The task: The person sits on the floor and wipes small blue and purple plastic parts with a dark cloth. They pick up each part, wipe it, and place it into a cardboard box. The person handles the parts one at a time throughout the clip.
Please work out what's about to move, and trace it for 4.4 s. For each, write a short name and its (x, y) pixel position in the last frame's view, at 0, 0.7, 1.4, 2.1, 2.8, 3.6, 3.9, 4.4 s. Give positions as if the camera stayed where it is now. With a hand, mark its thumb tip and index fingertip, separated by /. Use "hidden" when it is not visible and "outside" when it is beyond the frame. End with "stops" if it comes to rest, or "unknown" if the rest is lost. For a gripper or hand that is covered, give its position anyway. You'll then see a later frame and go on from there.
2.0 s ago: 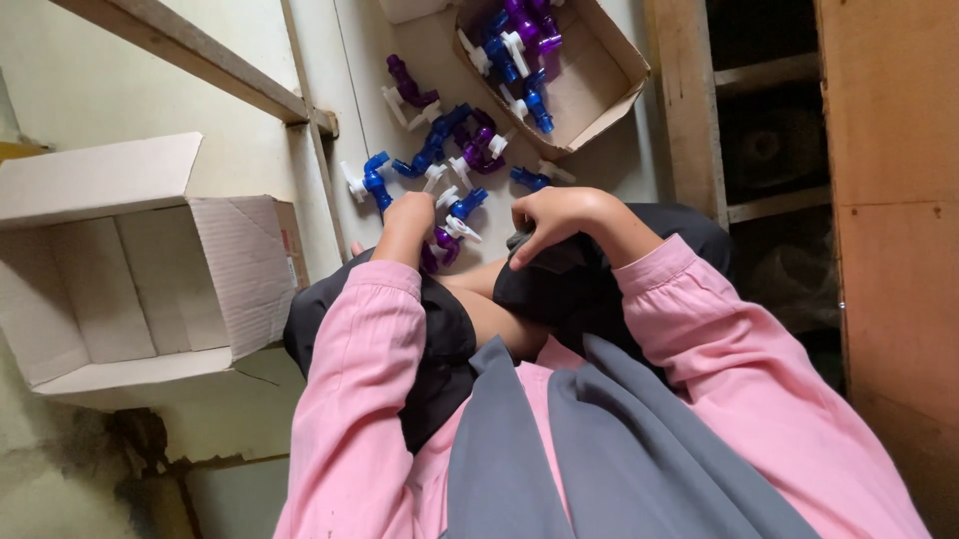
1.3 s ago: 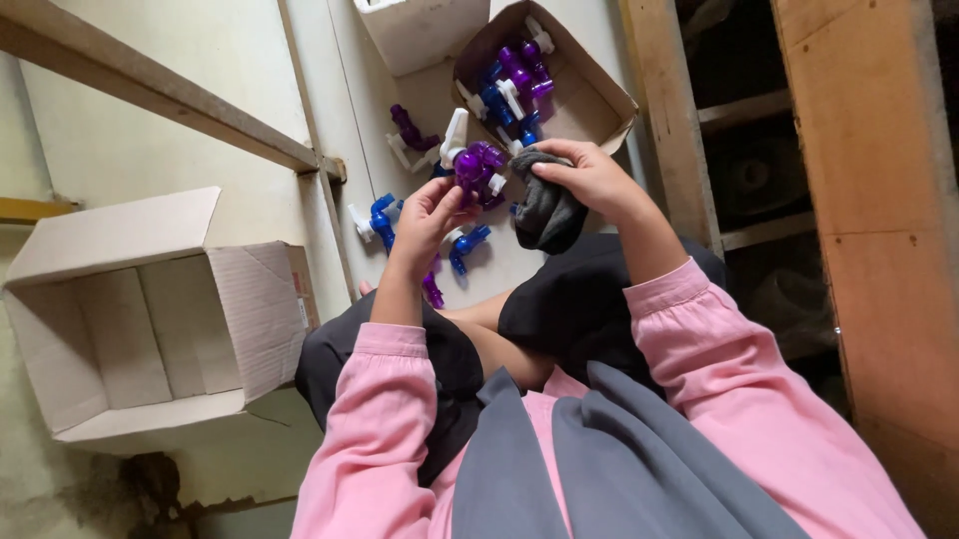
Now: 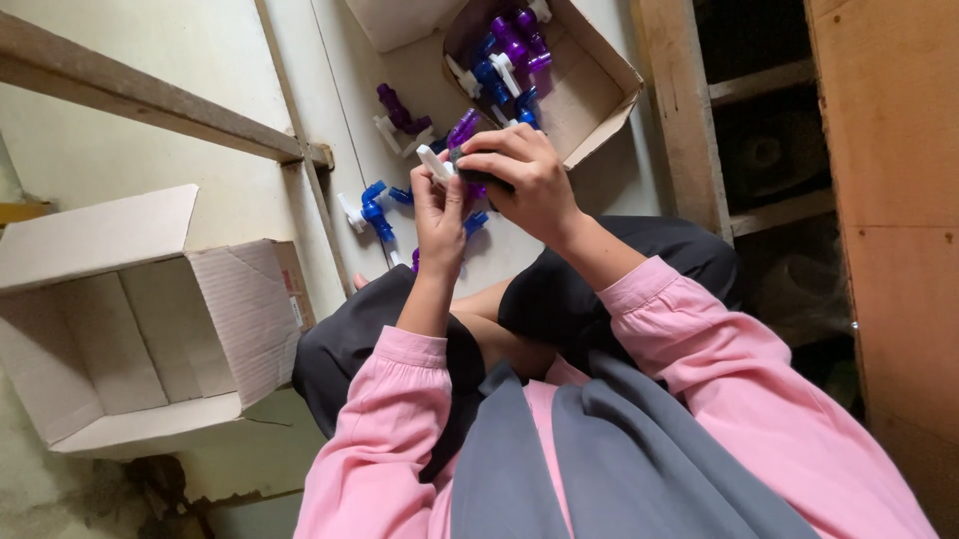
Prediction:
dark cloth: (482, 172) (482, 183) (491, 239) (534, 165) (521, 180) (523, 162) stops
left hand: (453, 177)/(450, 162) (435, 171)/(433, 161) (431, 174)/(447, 147) (449, 181)/(454, 168) (458, 180)/(454, 156) (459, 177)/(470, 160) (458, 184)/(479, 172) (460, 187)/(485, 185)
right hand: (485, 167)/(457, 168) (488, 186)/(468, 189) (489, 191)/(464, 173) (508, 155)/(506, 137) (512, 154)/(525, 122) (498, 156)/(490, 141) (507, 149)/(499, 130) (513, 155)/(502, 135)

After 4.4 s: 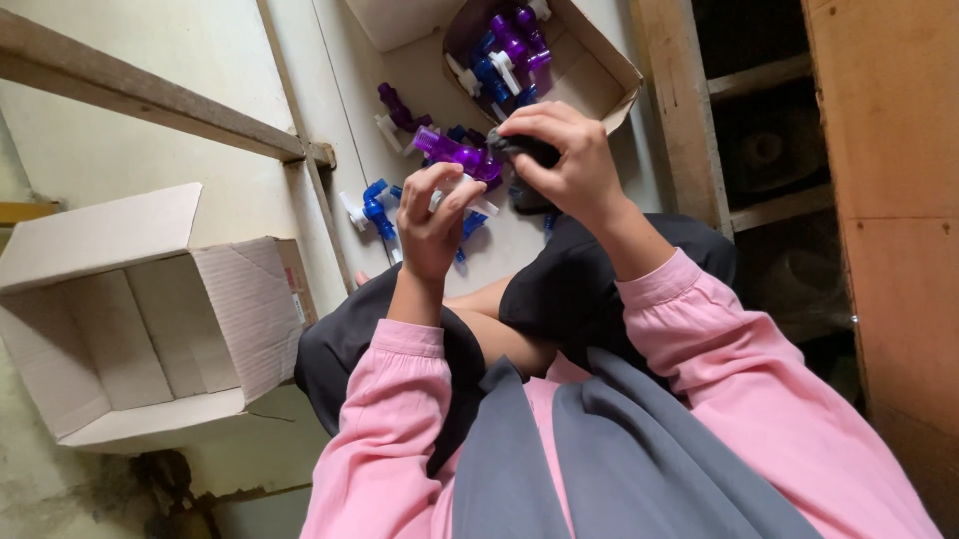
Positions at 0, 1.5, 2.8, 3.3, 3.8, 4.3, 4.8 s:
dark cloth: (527, 162) (536, 167) (496, 220) (529, 147) (504, 188) (519, 184) (536, 160)
purple plastic tap with white handle: (463, 159) (477, 168) (481, 171) (494, 185) (452, 174) (428, 172) (435, 163)
left hand: (460, 185)/(484, 183) (463, 184)/(472, 196) (477, 187)/(476, 191) (487, 201)/(497, 213) (436, 204)/(426, 192) (415, 188)/(402, 163) (423, 172)/(426, 152)
right hand: (512, 152)/(501, 132) (529, 152)/(511, 144) (492, 159)/(492, 142) (526, 132)/(523, 125) (509, 133)/(508, 119) (523, 139)/(524, 128) (539, 130)/(544, 118)

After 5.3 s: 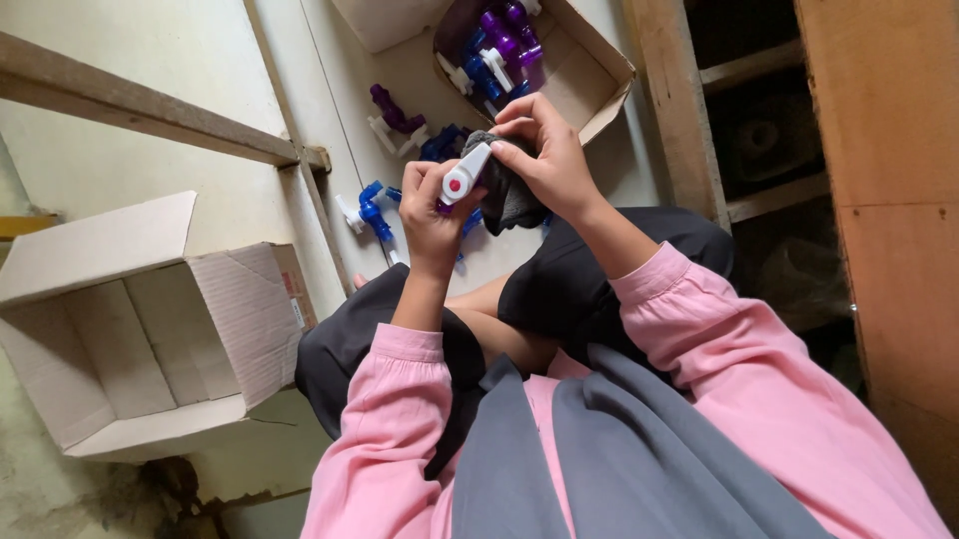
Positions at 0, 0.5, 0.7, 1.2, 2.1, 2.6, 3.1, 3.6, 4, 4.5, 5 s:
dark cloth: (509, 187) (512, 201) (519, 186) (500, 179) (493, 183) (502, 177) (504, 174) (502, 169) (482, 202) (466, 200) (469, 200)
purple plastic tap with white handle: (460, 183) (463, 181) (468, 179) (460, 179) (438, 160) (432, 157) (456, 167) (453, 171) (438, 165) (433, 172) (427, 175)
left hand: (485, 185)/(461, 165) (480, 184)/(465, 150) (483, 188)/(474, 155) (471, 180)/(464, 155) (441, 181)/(455, 156) (446, 171)/(437, 145) (463, 183)/(462, 158) (444, 175)/(454, 156) (425, 169)/(433, 153) (426, 169)/(426, 171) (424, 168)/(422, 169)
right hand: (496, 144)/(500, 118) (492, 148)/(503, 135) (507, 133)/(522, 125) (466, 167)/(475, 162) (466, 170)/(468, 154) (476, 169)/(475, 166) (483, 147)/(486, 146) (480, 155)/(483, 146) (457, 190)/(449, 178) (469, 186)/(459, 194) (480, 191)/(459, 196)

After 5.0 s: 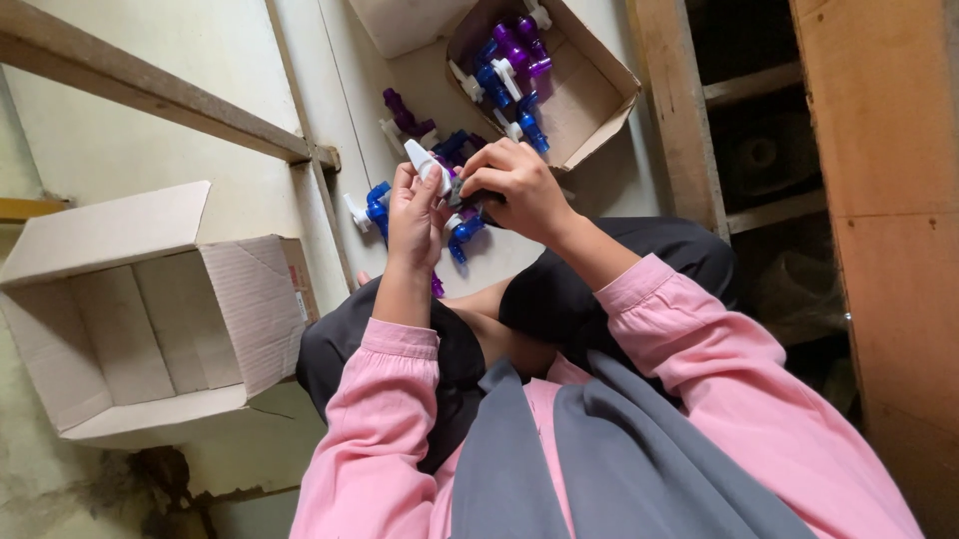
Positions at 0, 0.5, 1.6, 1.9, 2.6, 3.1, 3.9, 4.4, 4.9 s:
dark cloth: (477, 199) (469, 206) (491, 191) (493, 185) (524, 162) (524, 194) (536, 215) (544, 217) (582, 114)
purple plastic tap with white handle: (436, 175) (423, 174) (441, 190) (439, 188) (458, 185) (448, 161) (468, 161) (467, 160) (558, 37)
left hand: (434, 168)/(431, 169) (418, 165)/(406, 167) (417, 160)/(425, 178) (411, 161)/(429, 167) (451, 166)/(443, 179) (445, 170)/(432, 176) (434, 183)/(378, 125) (458, 167)/(458, 148) (512, 191)/(499, 152)
right hand: (488, 192)/(467, 195) (489, 197)/(466, 206) (483, 179)/(467, 164) (494, 173)/(476, 156) (514, 155)/(498, 130) (512, 160)/(491, 144) (500, 147)/(489, 158) (496, 173)/(490, 164) (571, 54)/(575, 49)

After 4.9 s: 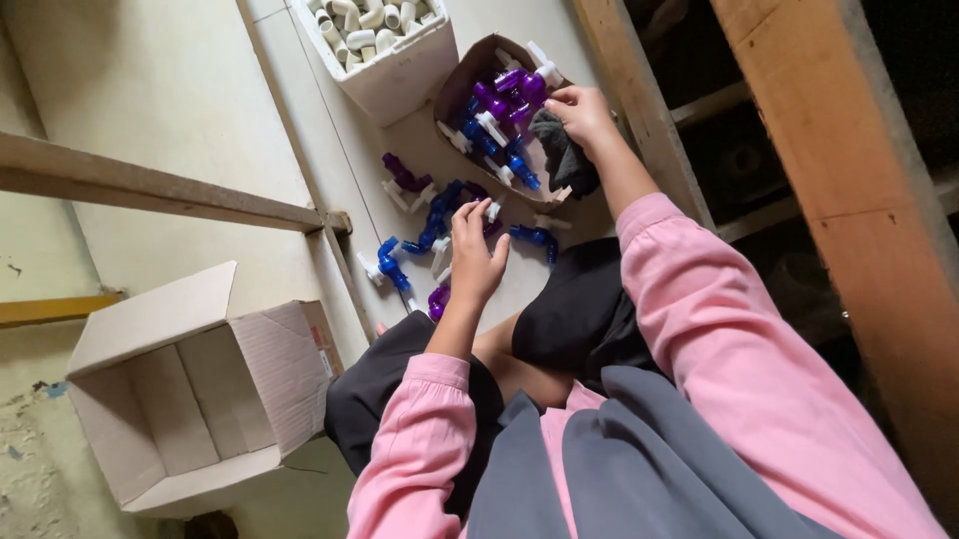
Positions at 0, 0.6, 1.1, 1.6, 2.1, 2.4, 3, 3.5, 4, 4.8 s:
dark cloth: (563, 154) (550, 133) (543, 138) (550, 138) (578, 146) (570, 180) (598, 274) (562, 271) (562, 273) (537, 269)
purple plastic tap with white handle: (533, 87) (511, 82) (508, 88) stops
purple plastic tap with white handle: (439, 301) hidden hidden hidden hidden hidden hidden (453, 303) (457, 302) (491, 250)
left hand: (505, 235)/(488, 201) (521, 168)/(518, 123) (513, 149)/(512, 117) (504, 156)/(509, 114) (517, 186)/(498, 135) (493, 257)/(474, 207) (441, 305)/(427, 291) (440, 311)/(414, 299) (435, 292)/(429, 291) (490, 268)/(470, 248)
right hand: (544, 104)/(547, 98) (524, 90)/(528, 83) (519, 95)/(525, 84) (529, 103)/(531, 101) (543, 125)/(562, 126) (522, 147)/(550, 160) (557, 285)/(576, 263) (560, 300)/(555, 257) (547, 291)/(555, 257) (499, 236)/(498, 224)

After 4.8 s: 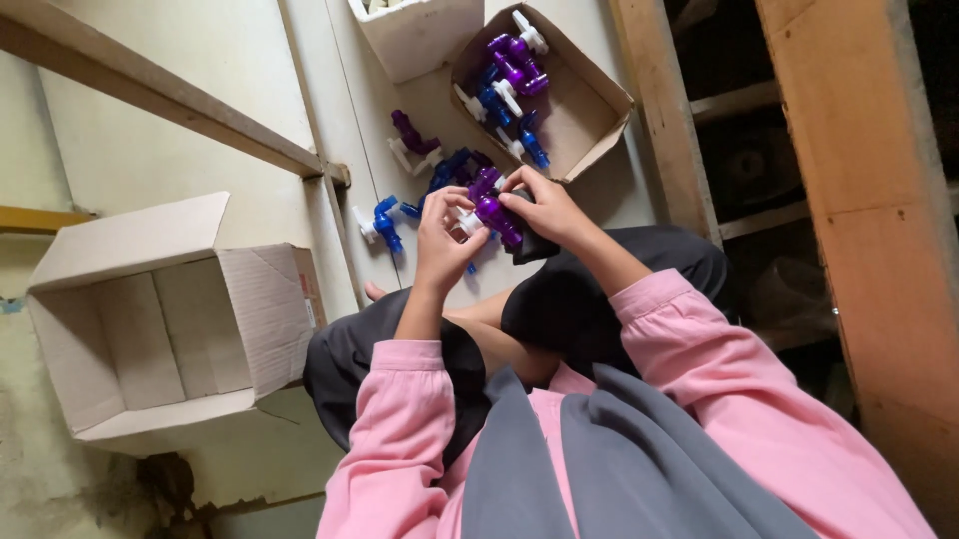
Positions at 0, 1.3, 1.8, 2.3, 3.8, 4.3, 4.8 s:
dark cloth: (532, 237) (483, 217) (517, 209) (511, 215) (467, 222) (485, 257) (507, 209)
purple plastic tap with white handle: (490, 211) (468, 247) (457, 237) (469, 220) (420, 213) (433, 203) (440, 194)
left hand: (487, 228)/(470, 205) (446, 204)/(453, 196) (448, 214)/(456, 210) (449, 197)/(455, 188) (415, 195)/(403, 199) (421, 190)/(418, 193) (412, 190)/(424, 196)
right hand: (499, 198)/(500, 187) (462, 234)/(457, 195) (489, 212)/(492, 193) (501, 174)/(502, 165) (465, 223)/(442, 228) (477, 223)/(471, 215) (494, 182)/(491, 166)

